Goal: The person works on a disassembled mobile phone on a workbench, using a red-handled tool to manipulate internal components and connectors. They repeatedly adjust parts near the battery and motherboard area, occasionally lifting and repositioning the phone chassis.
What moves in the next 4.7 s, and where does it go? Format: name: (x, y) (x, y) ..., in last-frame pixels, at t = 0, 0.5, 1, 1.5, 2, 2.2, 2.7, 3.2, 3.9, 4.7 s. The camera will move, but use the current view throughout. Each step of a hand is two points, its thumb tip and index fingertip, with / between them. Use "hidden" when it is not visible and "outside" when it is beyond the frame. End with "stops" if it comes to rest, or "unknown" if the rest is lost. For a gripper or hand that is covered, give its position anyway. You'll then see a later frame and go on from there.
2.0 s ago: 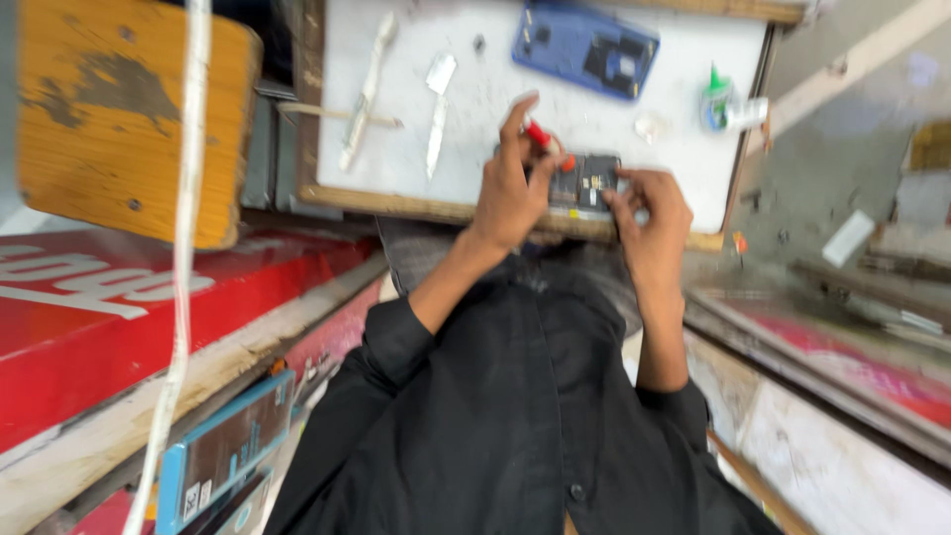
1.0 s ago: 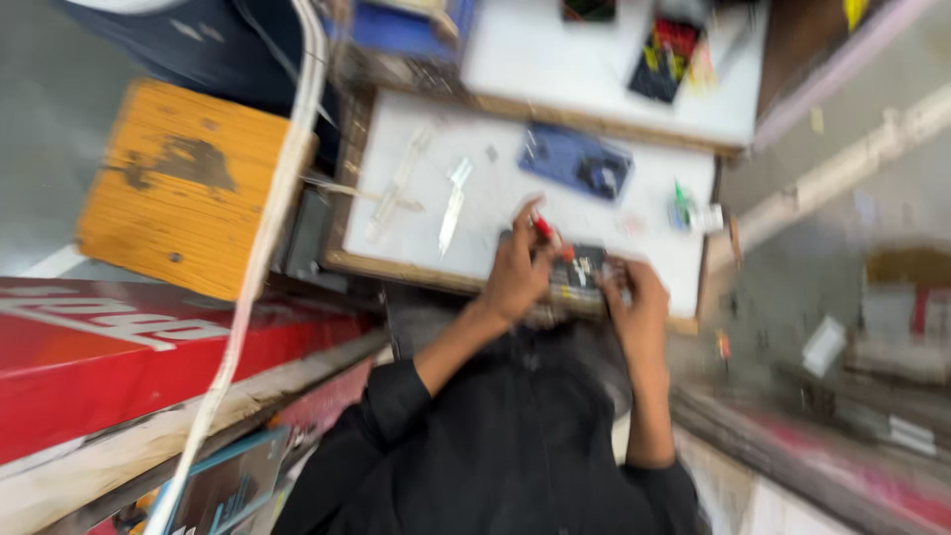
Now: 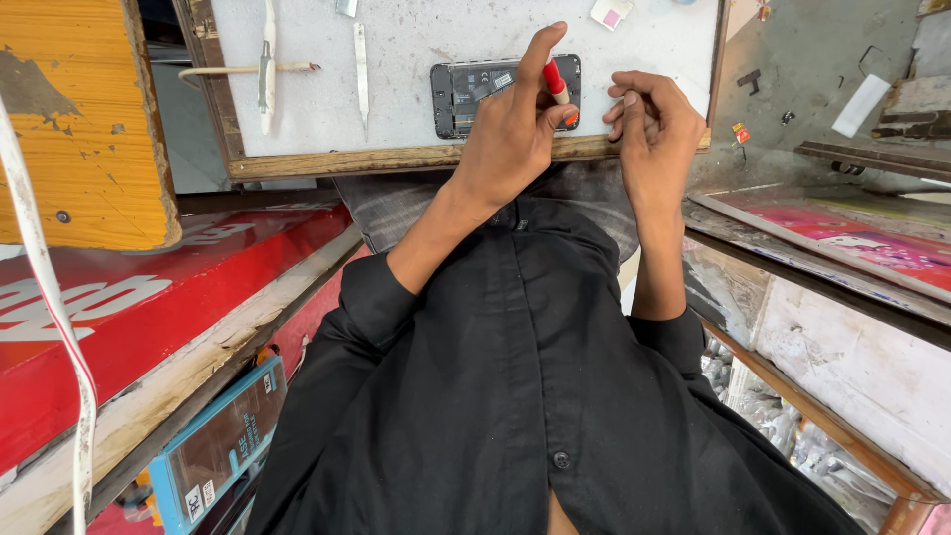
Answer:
red-handled screwdriver: (556, 83) (562, 87) (584, 114) (587, 121) (599, 126) (588, 120) (596, 127) (593, 127) outside hidden
left hand: (575, 105)/(552, 28) (573, 105)/(562, 35) (582, 124)/(634, 108) (582, 138)/(626, 115) (594, 143)/(637, 109) (593, 144)/(635, 112) (595, 151)/(642, 126) (595, 146)/(640, 117) outside outside
right hand: (631, 91)/(615, 77) (628, 90)/(615, 77) (623, 101)/(611, 81) (599, 104)/(584, 65) (591, 108)/(582, 66) (595, 113)/(586, 64) (592, 106)/(583, 67) (587, 123)/(584, 73) (571, 132)/(582, 60) (573, 134)/(579, 63)

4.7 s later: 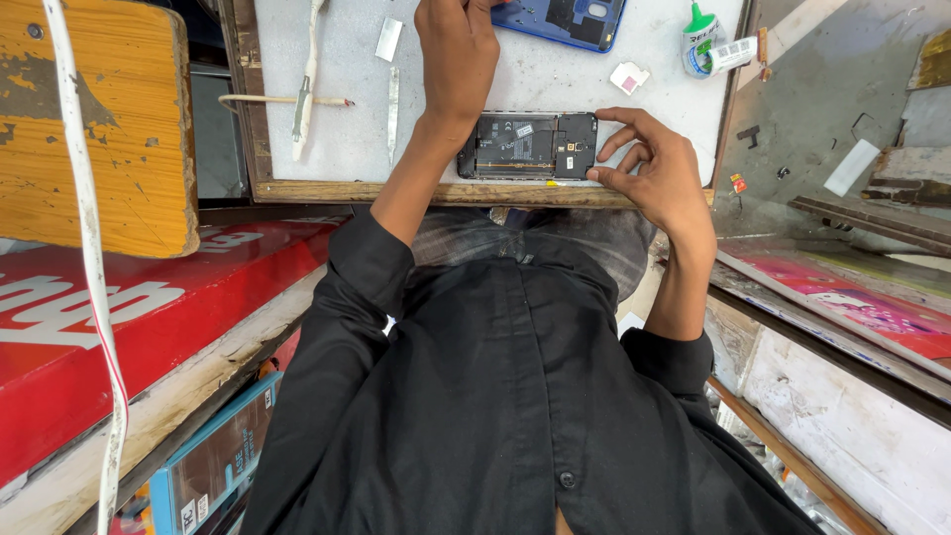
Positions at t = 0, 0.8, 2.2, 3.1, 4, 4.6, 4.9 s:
red-handled screwdriver: hidden (521, 130) (526, 133) (535, 141) (595, 160) (581, 168) (574, 172)
left hand: outside (543, 143)/(502, 77) (541, 148)/(518, 90) (548, 156)/(532, 105) (578, 182)/(627, 156) (576, 174)/(618, 139) (578, 180)/(625, 155)
right hand: (590, 178)/(599, 115) (603, 171)/(616, 136) (612, 169)/(621, 139) (614, 166)/(622, 137) (623, 166)/(626, 146) (617, 162)/(624, 145) (611, 167)/(615, 132)

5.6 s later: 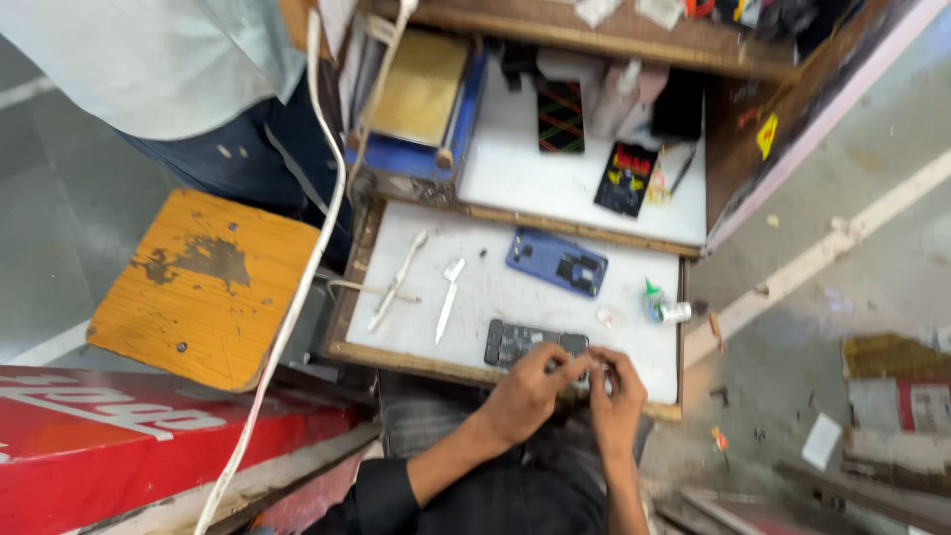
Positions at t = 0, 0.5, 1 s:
left hand: (559, 381)/(594, 356) (563, 361)/(590, 338) (557, 314)/(586, 282)
right hand: (595, 362)/(595, 349) (587, 334)/(586, 319) (569, 303)/(560, 272)

